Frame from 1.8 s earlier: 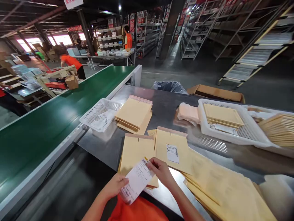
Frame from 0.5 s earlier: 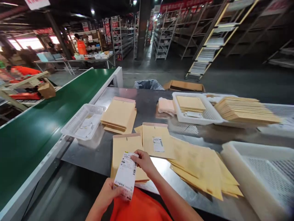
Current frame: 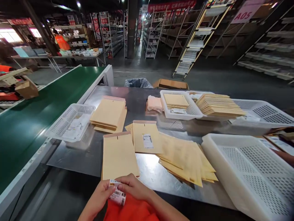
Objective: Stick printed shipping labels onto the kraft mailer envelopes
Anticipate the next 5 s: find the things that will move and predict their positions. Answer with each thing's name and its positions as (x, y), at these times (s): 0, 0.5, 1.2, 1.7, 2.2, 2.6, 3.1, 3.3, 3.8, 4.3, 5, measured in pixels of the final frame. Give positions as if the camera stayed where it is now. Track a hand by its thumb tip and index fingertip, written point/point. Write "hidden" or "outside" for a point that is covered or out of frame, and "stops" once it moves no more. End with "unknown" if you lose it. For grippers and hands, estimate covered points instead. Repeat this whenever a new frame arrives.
stack of printed shipping labels: (117, 193) (113, 191) (110, 190) (112, 186) (116, 188) (121, 173) (123, 182) (123, 180) (121, 193) (118, 187) (119, 185)
kraft mailer envelope: (119, 157) (119, 157) (119, 157) (124, 155) (147, 134) (148, 137) (148, 137) (148, 137) (148, 137) (148, 137) hidden
kraft mailer envelope: hidden hidden hidden hidden (119, 154) (119, 154) (119, 154) (119, 154) (119, 154) (119, 154) (145, 128)
white shipping label: hidden (121, 146) (121, 164) (124, 157) (148, 137) (148, 141) (148, 141) (148, 141) (148, 141) (148, 141) hidden
white shipping label: hidden hidden hidden hidden hidden hidden hidden hidden (121, 158) (121, 158) (147, 132)
right hand: (116, 187)/(114, 191) (126, 154)/(123, 153) (117, 170)/(116, 155) (125, 172)/(122, 170) (152, 147)/(146, 146) (132, 163)/(129, 155) (124, 176)/(124, 176) (123, 168)/(123, 169) (121, 149)/(120, 147) (118, 162)/(119, 149) (151, 146)/(145, 143)

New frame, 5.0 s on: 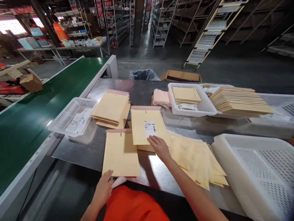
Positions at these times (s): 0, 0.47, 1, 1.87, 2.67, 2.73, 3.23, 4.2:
stack of printed shipping labels: (119, 182) (111, 170) (112, 173) (111, 194) (112, 181) (113, 187) (120, 173) (121, 189)
kraft mailer envelope: (148, 126) (152, 136) (152, 136) (152, 136) (152, 136) (152, 136) hidden hidden
kraft mailer envelope: (121, 153) (121, 153) (121, 153) (121, 153) (119, 152) (120, 149) (151, 135) (151, 135)
white shipping label: (150, 130) (152, 138) (152, 138) (152, 138) (152, 138) (152, 138) hidden hidden
white shipping label: hidden hidden hidden (120, 155) (120, 154) (120, 151) (152, 136) (151, 136)
left hand: (109, 185)/(113, 186) (96, 162)/(99, 161) (111, 176)/(109, 169) (115, 207)/(116, 205) (110, 186)/(115, 178) (109, 187)/(114, 179) (117, 181)/(121, 173) (121, 197)/(121, 197)
right hand: (154, 145)/(148, 141) (120, 181)/(121, 179) (117, 177)/(117, 169) (122, 147)/(121, 143) (118, 171)/(114, 164) (121, 162)/(116, 157) (148, 150)/(146, 146) (121, 146)/(119, 146)

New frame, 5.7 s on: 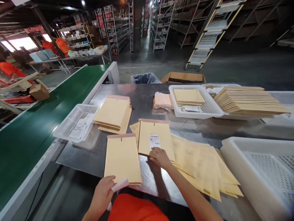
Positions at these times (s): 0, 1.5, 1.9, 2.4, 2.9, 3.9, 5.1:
stack of printed shipping labels: (120, 185) (121, 194) (118, 191) (115, 190) (121, 184) (120, 181) (115, 181)
kraft mailer envelope: (123, 159) (123, 159) (123, 159) (123, 158) (155, 135) (154, 138) (154, 138)
white shipping label: hidden (120, 164) (121, 164) (121, 164) (154, 139) (153, 142) (153, 142)
left hand: (109, 188)/(116, 188) (121, 203)/(122, 209) (114, 194)/(115, 198) (109, 196)/(113, 194) (116, 189)/(117, 192) (118, 171)/(117, 174) (111, 184)/(115, 182)
right hand: (150, 155)/(149, 151) (122, 151)/(121, 153) (116, 171)/(114, 159) (119, 181)/(116, 175) (157, 150)/(151, 148) (122, 173)/(120, 175) (119, 164)/(117, 154)

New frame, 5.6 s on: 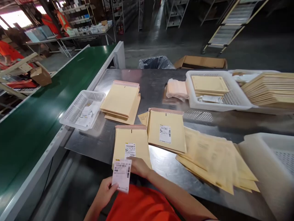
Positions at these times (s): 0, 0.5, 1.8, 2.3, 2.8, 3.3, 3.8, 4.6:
stack of printed shipping labels: (121, 175) (126, 173) (125, 178) (122, 164) (127, 165) (133, 165) (131, 169) (119, 161)
kraft mailer envelope: (131, 147) (167, 129) (166, 130) (166, 130) (166, 130) hidden hidden hidden
kraft mailer envelope: hidden (131, 148) (131, 148) (131, 148) (139, 126) (169, 128) stops
white shipping label: (130, 151) (166, 131) (165, 132) (165, 132) (165, 132) hidden hidden hidden
white shipping label: hidden hidden (130, 153) (132, 153) (148, 143) (168, 132) stops
left hand: (120, 179)/(124, 176) (122, 177)/(125, 170) (122, 181)/(125, 181) (120, 168)/(123, 170) unknown
right hand: (129, 165)/(125, 158) (165, 143)/(161, 139) (129, 150)/(128, 142) (126, 170)/(123, 155) (151, 147)/(145, 139) (155, 146)/(153, 142) (133, 163)/(132, 165) (126, 158)/(124, 147)

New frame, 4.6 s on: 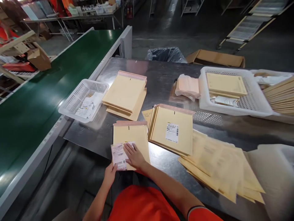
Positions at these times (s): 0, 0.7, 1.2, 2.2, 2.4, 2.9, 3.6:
stack of printed shipping labels: (119, 157) (123, 161) (130, 161) (127, 179) (119, 161) (114, 158) (125, 159)
kraft mailer envelope: (131, 145) (148, 128) (175, 128) (173, 128) (173, 128) (173, 128) hidden
kraft mailer envelope: hidden (132, 144) (132, 144) (132, 144) (132, 144) (132, 144) (175, 127)
white shipping label: (130, 150) (154, 140) (173, 132) (172, 132) (172, 132) (172, 132) hidden
white shipping label: hidden hidden hidden (129, 150) (130, 148) (131, 150) (174, 131)
left hand: (119, 164)/(120, 162) (120, 171)/(121, 166) (127, 169)/(129, 165) (125, 186)/(126, 184) (118, 166)/(119, 163) (112, 165)/(113, 162) (122, 166)/(124, 163)
right hand: (126, 155)/(125, 143) (162, 149)/(156, 139) (159, 145)/(159, 139) (131, 141)/(130, 138) (125, 155)/(124, 146) (127, 170)/(124, 155) (167, 144)/(166, 138)

